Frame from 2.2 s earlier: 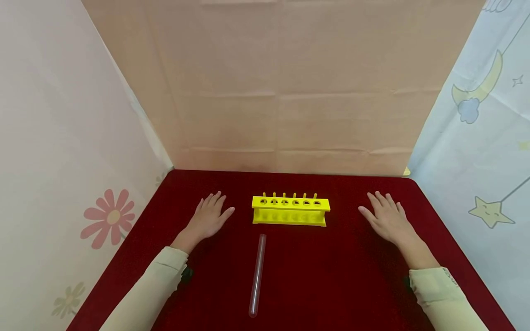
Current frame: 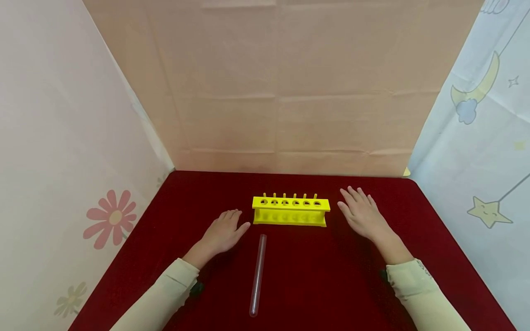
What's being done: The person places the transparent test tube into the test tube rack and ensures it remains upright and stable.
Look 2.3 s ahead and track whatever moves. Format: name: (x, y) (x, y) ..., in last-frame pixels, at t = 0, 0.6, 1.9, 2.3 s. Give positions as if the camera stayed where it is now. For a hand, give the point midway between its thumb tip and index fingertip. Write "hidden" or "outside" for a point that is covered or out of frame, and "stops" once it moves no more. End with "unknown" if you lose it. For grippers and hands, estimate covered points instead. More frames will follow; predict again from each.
right hand: (347, 198) (338, 199) (327, 201) (326, 202)

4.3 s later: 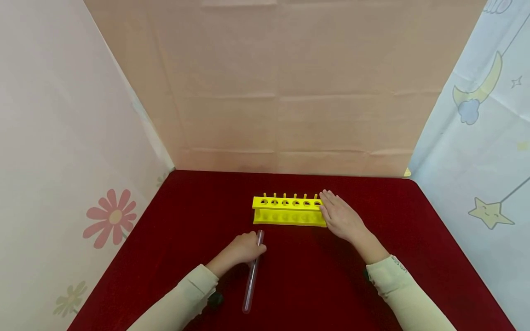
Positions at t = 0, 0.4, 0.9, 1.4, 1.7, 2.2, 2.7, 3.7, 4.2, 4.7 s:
transparent test tube: (253, 271) (253, 267) (253, 263) (254, 258) (255, 255) (256, 252) (258, 248) (262, 242) (264, 236) (265, 233)
left hand: (264, 251) (264, 250) (266, 243) (267, 238) (268, 235) (270, 232) (271, 230) (274, 223) (275, 216) (275, 213)

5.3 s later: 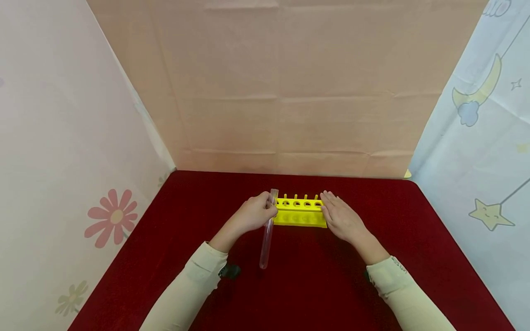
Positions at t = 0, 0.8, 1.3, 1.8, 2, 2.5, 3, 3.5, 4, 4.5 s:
transparent test tube: (269, 229) (273, 224) (276, 220) (279, 217) (282, 215) (286, 214) (288, 213) (292, 211) (295, 208) (297, 204)
left hand: (279, 209) (283, 203) (287, 200) (290, 198) (292, 197) (297, 195) (299, 195) (303, 192) (305, 190) (306, 187)

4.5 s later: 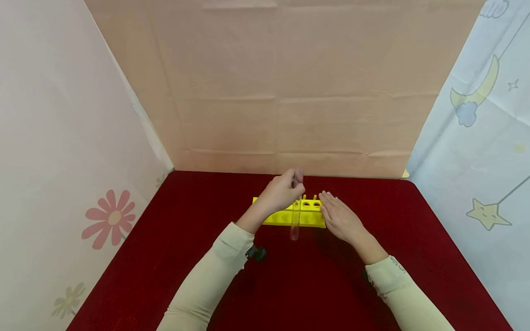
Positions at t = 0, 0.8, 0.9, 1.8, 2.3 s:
transparent test tube: (297, 205) (302, 200) (303, 199) (309, 195) (312, 191)
left hand: (306, 188) (312, 184) (313, 183) (320, 179) (323, 177)

